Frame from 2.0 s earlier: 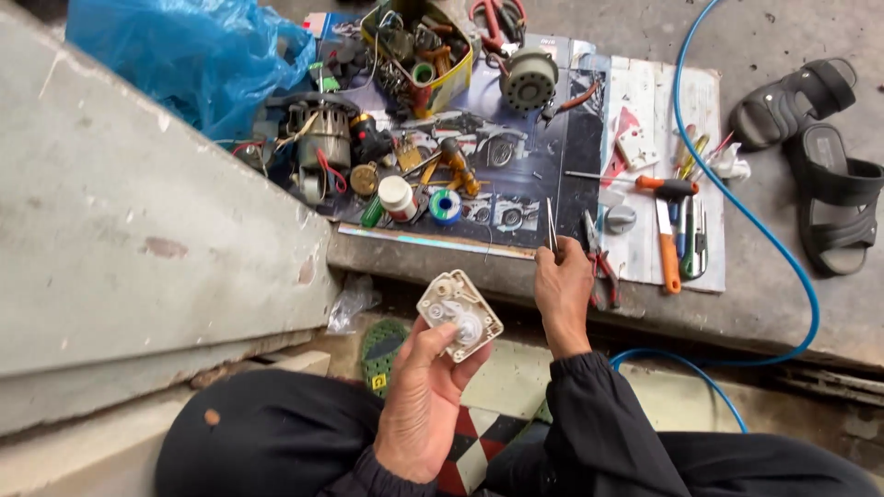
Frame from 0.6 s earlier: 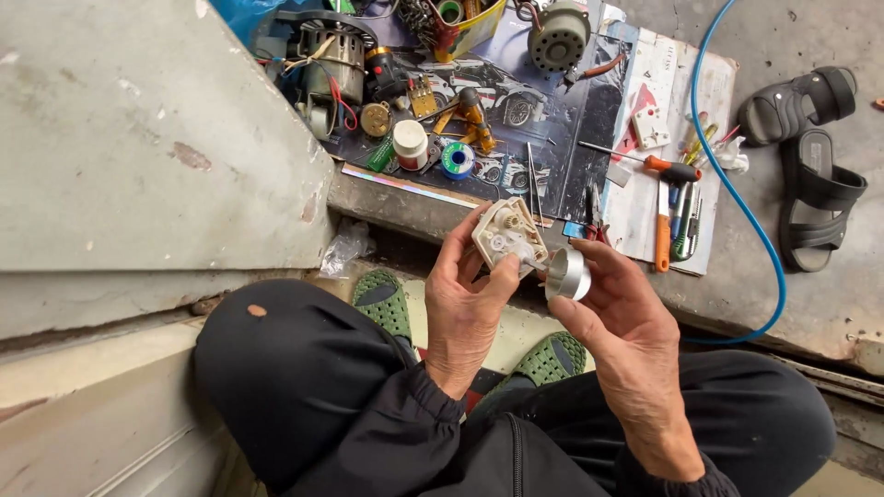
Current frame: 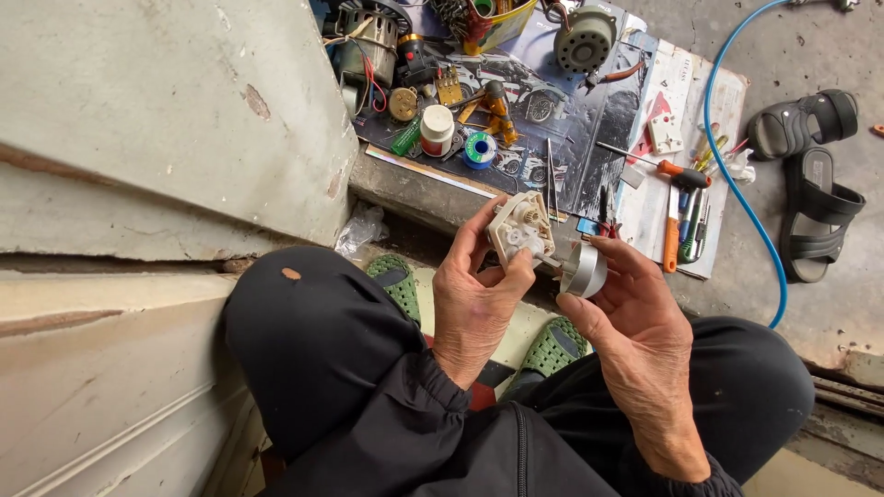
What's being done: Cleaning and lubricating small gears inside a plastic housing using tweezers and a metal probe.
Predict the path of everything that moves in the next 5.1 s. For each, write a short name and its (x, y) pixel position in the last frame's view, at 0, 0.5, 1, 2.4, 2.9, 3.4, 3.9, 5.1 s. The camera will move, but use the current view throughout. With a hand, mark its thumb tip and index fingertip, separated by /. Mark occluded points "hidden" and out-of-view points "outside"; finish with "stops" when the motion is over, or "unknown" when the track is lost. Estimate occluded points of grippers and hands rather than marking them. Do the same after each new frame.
white plastic gear housing: (522, 232) (524, 238) (526, 244) (551, 283) stops
round silver knob: (583, 269) (579, 278) (583, 278) (651, 291) (597, 346) (579, 353) (585, 355) (578, 350)
left hand: (526, 264)/(504, 201) (530, 272)/(510, 206) (531, 274)/(507, 210) (543, 302)/(546, 257) (544, 301)/(546, 260) (547, 307)/(549, 263) (532, 309)/(552, 264) (536, 305)/(550, 265)
right hand: (563, 313)/(598, 239) (563, 319)/(589, 253) (566, 308)/(590, 264) (658, 314)/(660, 256) (575, 379)/(589, 321) (565, 380)/(567, 330) (567, 386)/(574, 334) (562, 377)/(571, 327)

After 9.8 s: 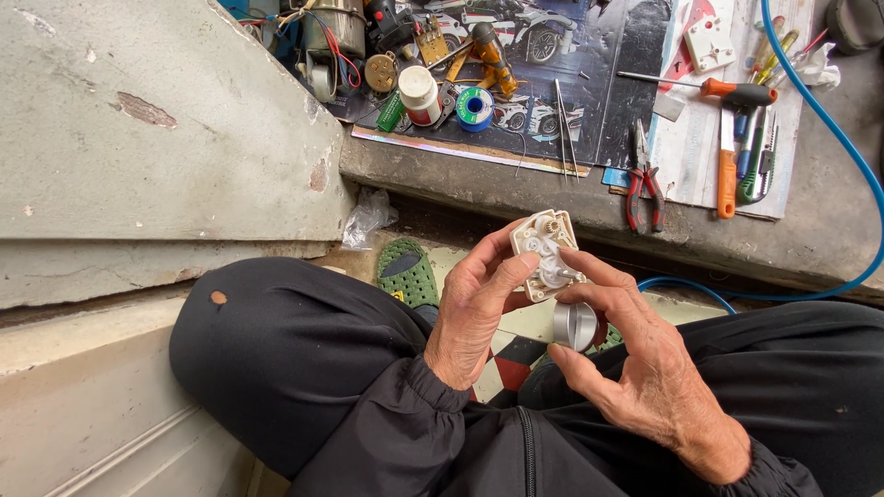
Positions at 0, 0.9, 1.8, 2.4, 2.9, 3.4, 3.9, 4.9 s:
round silver knob: (575, 324) (657, 164) (680, 141) stops
left hand: (527, 265)/(536, 225) (522, 258)/(536, 222) (531, 273)/(533, 224) (554, 273)/(536, 228) (551, 274)/(537, 232) (547, 274)/(536, 233) (547, 272)/(538, 231) (539, 278)/(541, 240)
right hand: (561, 361)/(560, 301) (638, 165)/(670, 148) (574, 266)/(568, 255) (563, 268)/(566, 255) (564, 266)/(574, 260) (565, 269)/(576, 267) (568, 274)/(573, 273) (575, 278)/(586, 283)

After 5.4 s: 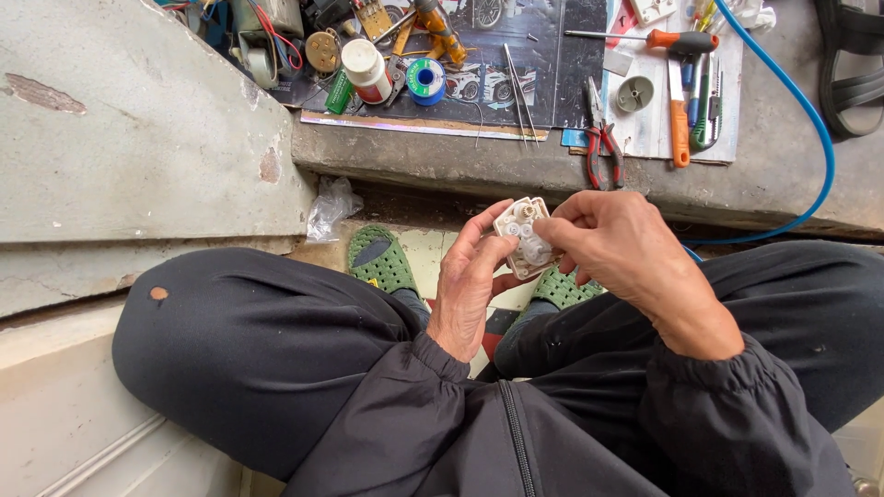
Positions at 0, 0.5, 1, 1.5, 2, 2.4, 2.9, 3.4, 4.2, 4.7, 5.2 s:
white plastic gear housing: (526, 237) (531, 238) (526, 234) (525, 231) (525, 229) (524, 232) (506, 221) (481, 200) (483, 215) stops
long metal tweezers: (519, 95) (519, 95) (519, 95) (519, 95) (519, 95) (519, 95) (519, 95) (522, 79) (602, 218) (573, 228) (568, 220)
left hand: (507, 245)/(513, 207) (504, 244)/(521, 206) (516, 241)/(510, 195) (518, 238)/(508, 194) (512, 235)/(509, 193) (512, 229)/(508, 198) (495, 221)/(491, 193) (467, 198)/(460, 173) (467, 217)/(460, 190) (474, 210)/(454, 192) (474, 211)/(454, 193)
right hand: (546, 230)/(551, 252) (575, 234)/(569, 226) (548, 238)/(549, 231) (549, 228)/(550, 228) (544, 229)/(550, 227) (546, 228)/(545, 229) (549, 217)/(525, 220) (536, 110)/(547, 112) (539, 222)/(562, 193) (518, 223)/(538, 205) (513, 217)/(529, 203)

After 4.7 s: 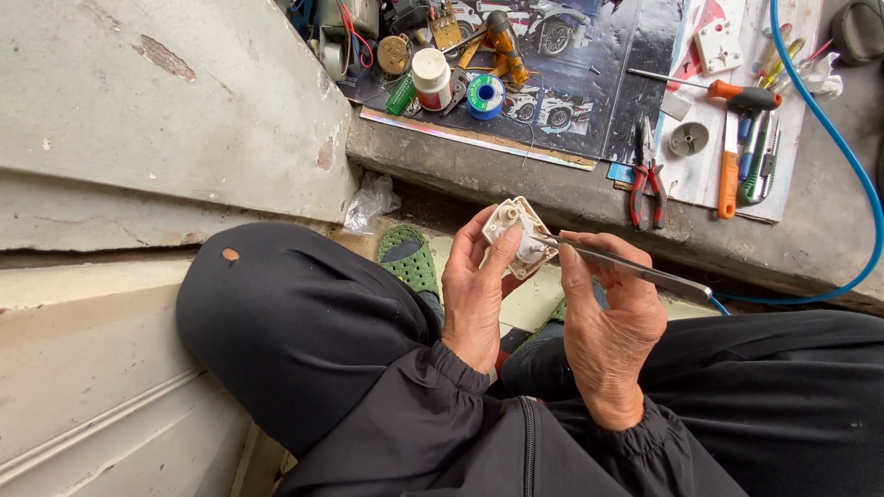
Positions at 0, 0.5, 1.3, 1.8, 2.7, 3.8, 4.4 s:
long metal tweezers: (622, 264) (617, 256) (639, 238) (638, 236) (642, 237) (648, 223) (639, 229)
left hand: (519, 230)/(499, 210) (519, 231)/(499, 211) (498, 235)/(505, 214) (496, 237)/(505, 214) (498, 247)/(506, 212) stops
right hand: (564, 251)/(588, 236) (559, 243)/(578, 233) (576, 241)/(593, 228) (575, 240)/(590, 229) (580, 240)/(598, 229) (593, 232)/(604, 225) (577, 237)/(591, 224)

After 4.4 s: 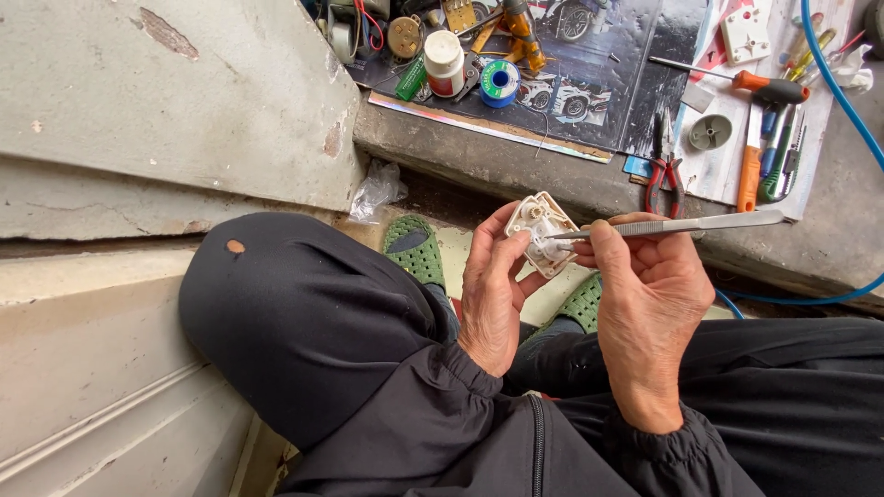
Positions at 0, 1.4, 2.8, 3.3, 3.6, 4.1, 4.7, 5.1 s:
white plastic gear housing: (543, 235) (542, 236) (544, 236) (546, 237) (548, 237) (564, 252) (577, 275) (583, 276)
long metal tweezers: (666, 226) (641, 236) (647, 232) (653, 238) (675, 248) (770, 262) (801, 296) (688, 283)
left hand: (519, 241)/(521, 207) (513, 245)/(519, 206) (514, 246)/(525, 207) (540, 248)/(529, 207) (537, 248)/(527, 205) (541, 253)/(559, 216) (558, 274)/(581, 232) (569, 289)/(572, 228)
right hand: (597, 233)/(612, 219) (580, 242)/(602, 229) (585, 239)/(608, 225) (588, 241)/(610, 228) (597, 243)/(627, 228) (700, 258)/(717, 237) (725, 302)/(741, 276) (639, 303)/(629, 288)

